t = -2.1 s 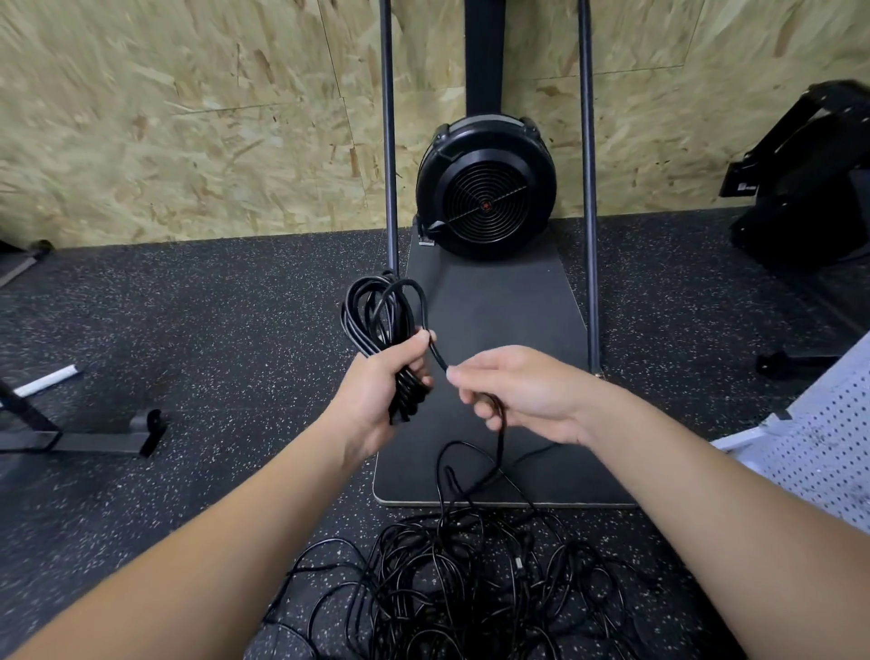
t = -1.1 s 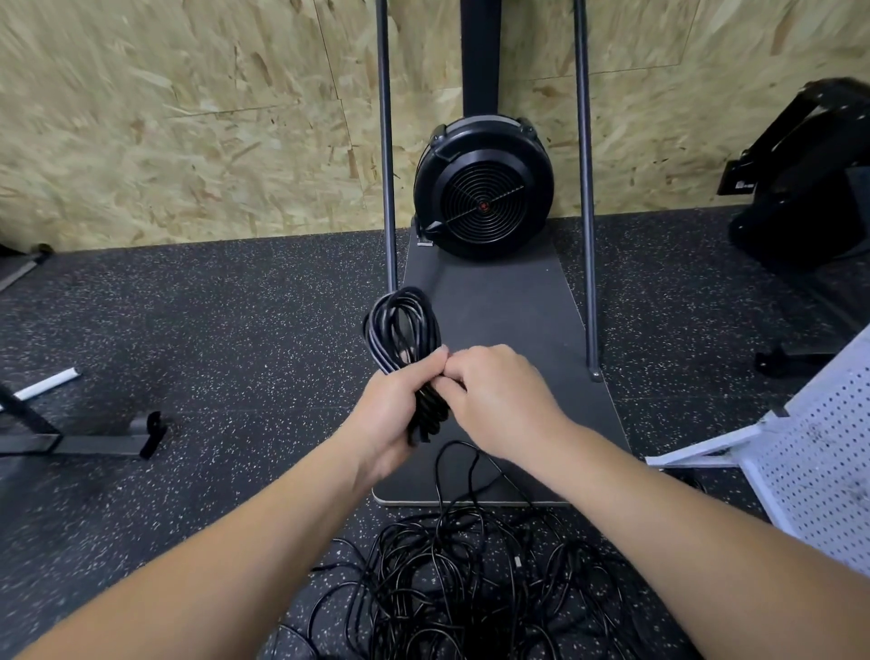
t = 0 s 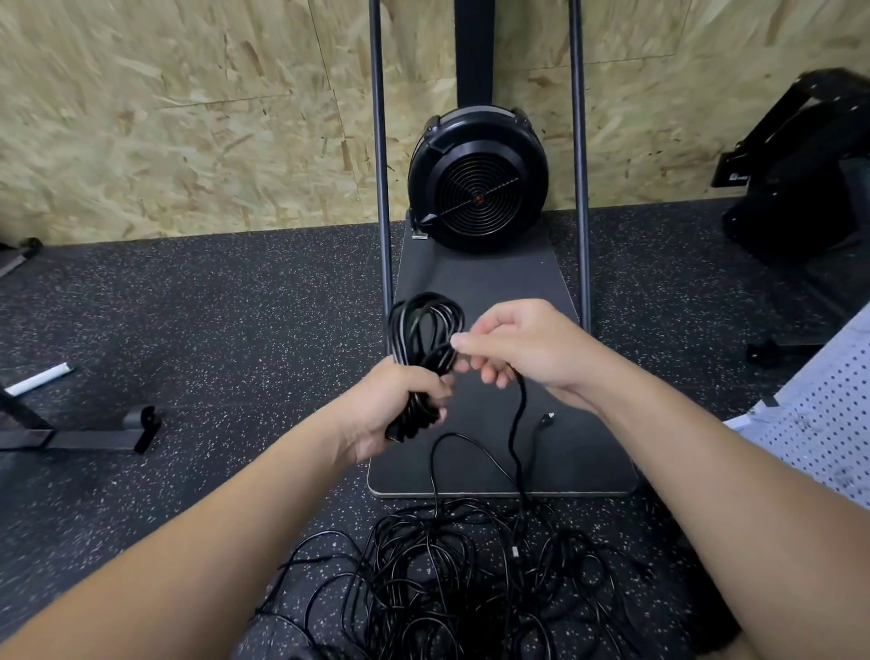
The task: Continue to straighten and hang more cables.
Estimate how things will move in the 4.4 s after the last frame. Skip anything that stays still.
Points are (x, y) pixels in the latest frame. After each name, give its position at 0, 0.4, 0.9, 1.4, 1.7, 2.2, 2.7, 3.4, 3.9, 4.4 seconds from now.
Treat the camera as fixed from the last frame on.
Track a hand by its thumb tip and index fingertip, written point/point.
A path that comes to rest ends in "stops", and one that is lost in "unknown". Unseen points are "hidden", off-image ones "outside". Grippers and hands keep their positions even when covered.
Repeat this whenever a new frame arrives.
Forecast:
coiled black power cable: (421, 359) (398, 349) (443, 363) (376, 327) (361, 333) (435, 377) (458, 415) (459, 366) (461, 374) (464, 364)
left hand: (451, 398)/(467, 372) (437, 370)/(443, 356) (477, 381)/(477, 384) (414, 328)/(413, 325) (403, 345)/(395, 345) (467, 410)/(482, 395) (457, 466)/(499, 454) (451, 418)/(474, 384) (456, 416)/(469, 362) (459, 393)/(474, 350)
right hand: (456, 346)/(473, 352) (471, 341)/(471, 328) (470, 302)/(468, 288) (450, 418)/(455, 413) (448, 368)/(435, 363) (438, 349)/(469, 296) (437, 351)/(442, 363) (478, 360)/(466, 341) (482, 360)/(480, 361) (477, 332)/(466, 342)

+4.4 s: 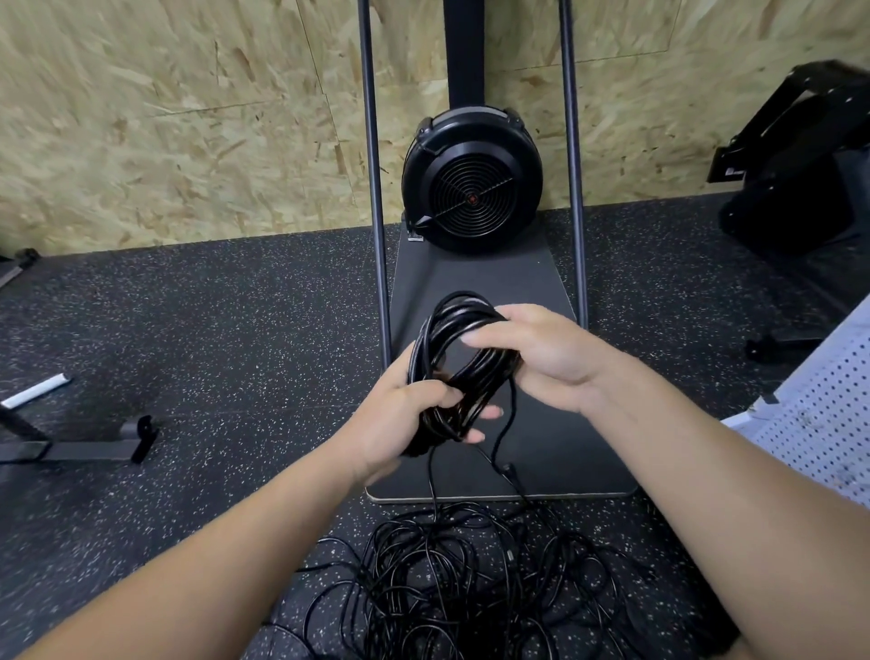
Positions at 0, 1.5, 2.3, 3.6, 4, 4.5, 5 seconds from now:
coiled black power cable: (454, 370) (439, 355) (468, 433) (456, 411) (372, 355) (438, 447) (451, 422)
left hand: (450, 399)/(465, 355) (440, 402)/(419, 408) (428, 456)/(428, 445) (421, 426)/(432, 380) (364, 376)/(353, 378) (405, 444)/(410, 432) (449, 465)/(439, 414)
right hand: (467, 337)/(456, 347) (457, 294)/(485, 330) (473, 394)/(499, 403) (481, 380)/(490, 386) (422, 409)/(440, 435) (419, 384)/(441, 411) (458, 374)/(483, 395)

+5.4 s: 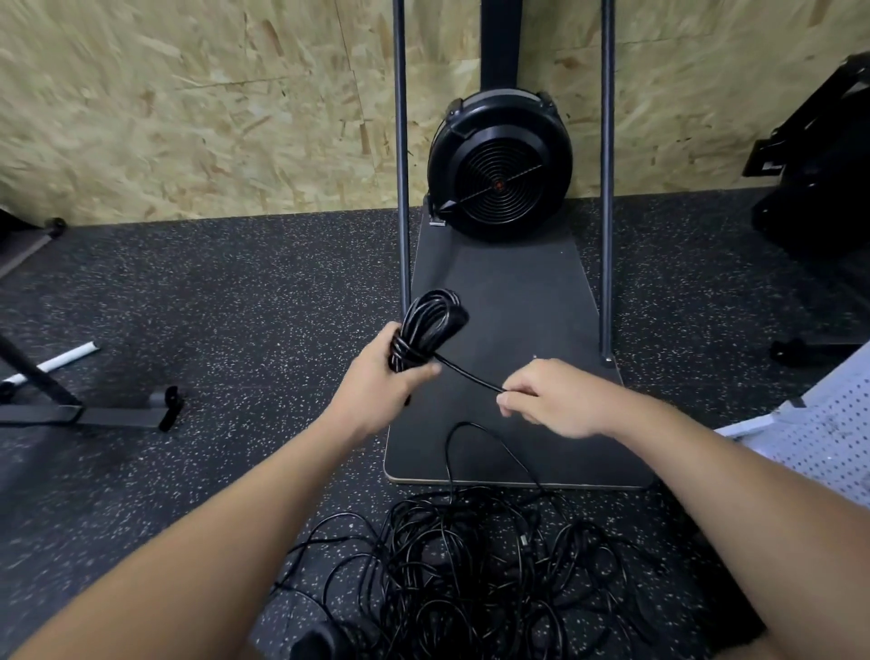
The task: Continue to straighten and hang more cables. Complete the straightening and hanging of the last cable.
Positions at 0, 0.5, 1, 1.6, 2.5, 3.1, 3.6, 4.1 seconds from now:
coiled black power cable: (421, 336) (477, 412) (503, 421) (445, 345) (493, 412) (501, 398) (469, 345) (451, 376)
left hand: (438, 369)/(422, 353) (474, 443)/(465, 397) (512, 464)/(468, 417) (465, 371)/(440, 340) (488, 434)/(467, 400) (515, 423)/(487, 357) (475, 355)/(470, 355) (466, 362)/(467, 352)
right hand: (500, 394)/(513, 417) (463, 374)/(475, 394) (499, 357)/(527, 369) (501, 375)/(500, 395) (478, 390)/(499, 385) (487, 360)/(503, 374) (500, 352)/(506, 381) (459, 348)/(461, 360)

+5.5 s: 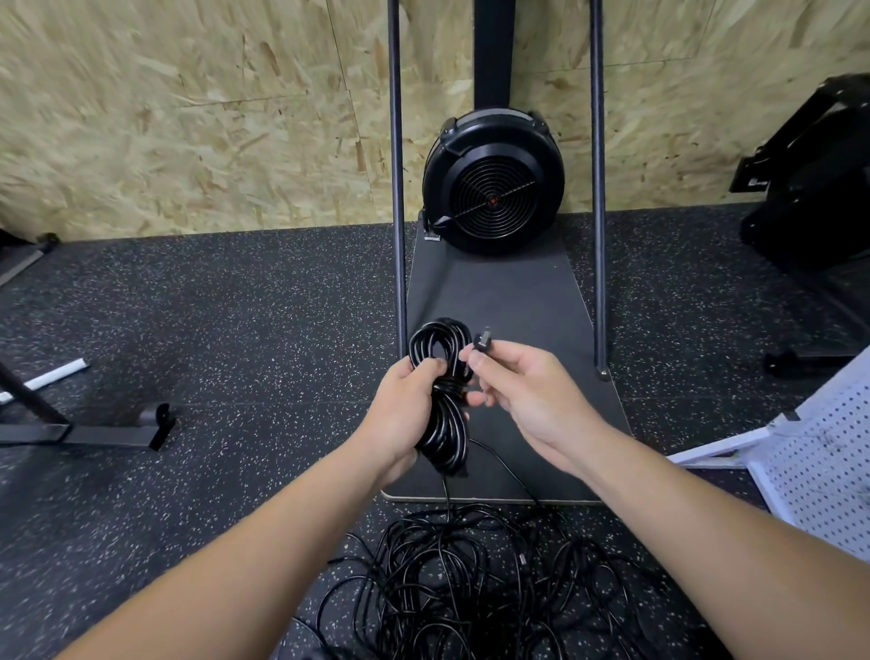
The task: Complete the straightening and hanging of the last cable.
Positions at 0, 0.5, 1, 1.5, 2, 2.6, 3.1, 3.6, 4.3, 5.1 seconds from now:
coiled black power cable: (444, 392) (446, 398) (459, 397) (469, 392) (477, 411) (463, 401) (473, 417) (465, 402) (469, 388) (496, 373)
left hand: (442, 368)/(461, 371) (447, 360)/(465, 373) (452, 372)/(465, 378) (455, 367)/(481, 369) (467, 380)/(471, 378) (447, 375)/(460, 350) (475, 368)/(486, 370) (462, 337)/(448, 377) (485, 387)/(479, 348) (526, 391)/(489, 368)
right hand: (474, 358)/(461, 362) (447, 363)/(451, 376) (462, 352)/(470, 366) (469, 352)/(482, 367) (490, 374)/(491, 387) (468, 365)/(460, 369) (480, 368)/(482, 379) (477, 385)/(451, 362) (476, 361)/(465, 355) (508, 295)/(479, 327)

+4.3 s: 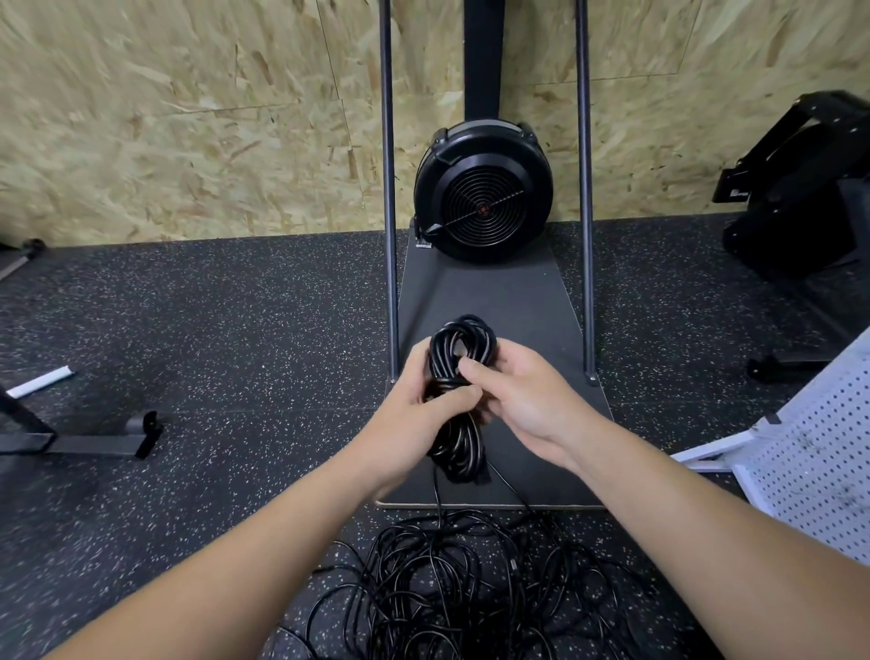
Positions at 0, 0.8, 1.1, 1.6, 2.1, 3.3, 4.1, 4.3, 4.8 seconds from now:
coiled black power cable: (458, 392) (485, 378) (504, 388) (517, 372) (585, 389) hidden (596, 474) stops
long loose black cable: hidden hidden hidden hidden hidden hidden (441, 560) (442, 532) (468, 430)
left hand: (474, 391)/(468, 353) (514, 395)/(478, 372) (525, 410)/(516, 416) (526, 378)/(524, 364) (582, 401)/(579, 397) (477, 453)/(480, 445) (454, 565)/(434, 547) (441, 547)/(440, 537) (443, 442)/(457, 439)
right hand: (465, 366)/(455, 360) (497, 301)/(469, 333) (521, 285)/(484, 326) (529, 276)/(497, 312) (596, 400)/(589, 386) (503, 450)/(509, 453) (460, 582)/(441, 573) (468, 539)/(450, 539) (478, 449)/(494, 455)

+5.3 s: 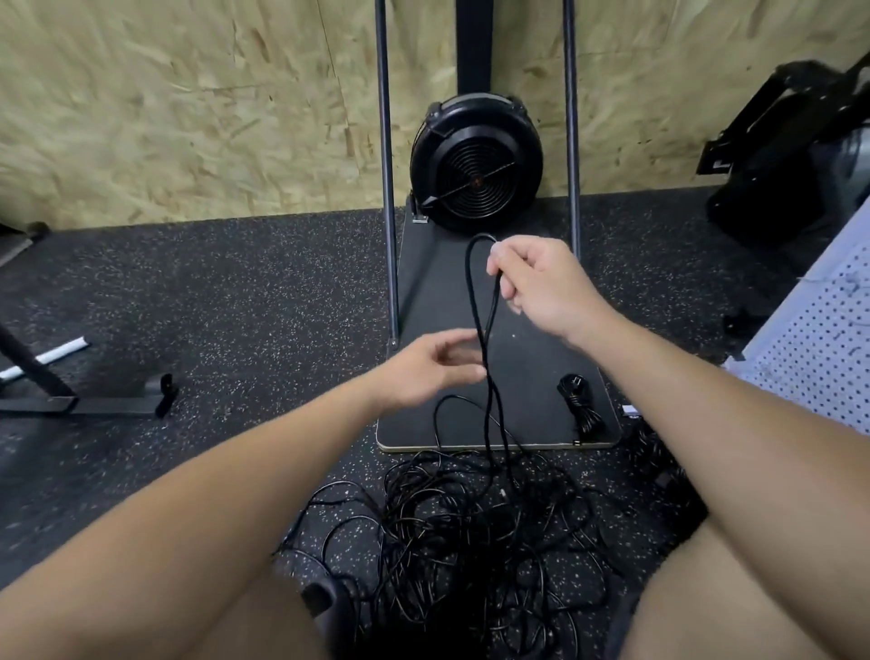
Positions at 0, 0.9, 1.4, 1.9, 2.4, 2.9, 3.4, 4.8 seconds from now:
long loose black cable: (484, 306) (464, 308) (500, 312) (476, 303) (446, 326) (462, 317) (474, 321) (482, 317)
left hand: (480, 376)/(489, 344) (454, 267)/(460, 265) (488, 395)/(509, 372) (474, 335)/(483, 344) (441, 251)/(453, 255) (460, 372)/(481, 351) (437, 397)/(437, 391) (464, 371)/(471, 376)
right hand: (499, 250)/(493, 280) (468, 344)/(467, 368) (494, 252)/(488, 279) (496, 240)/(482, 247) (445, 380)/(440, 385) (463, 279)/(462, 285) (502, 247)/(498, 253) (487, 265)/(482, 278)

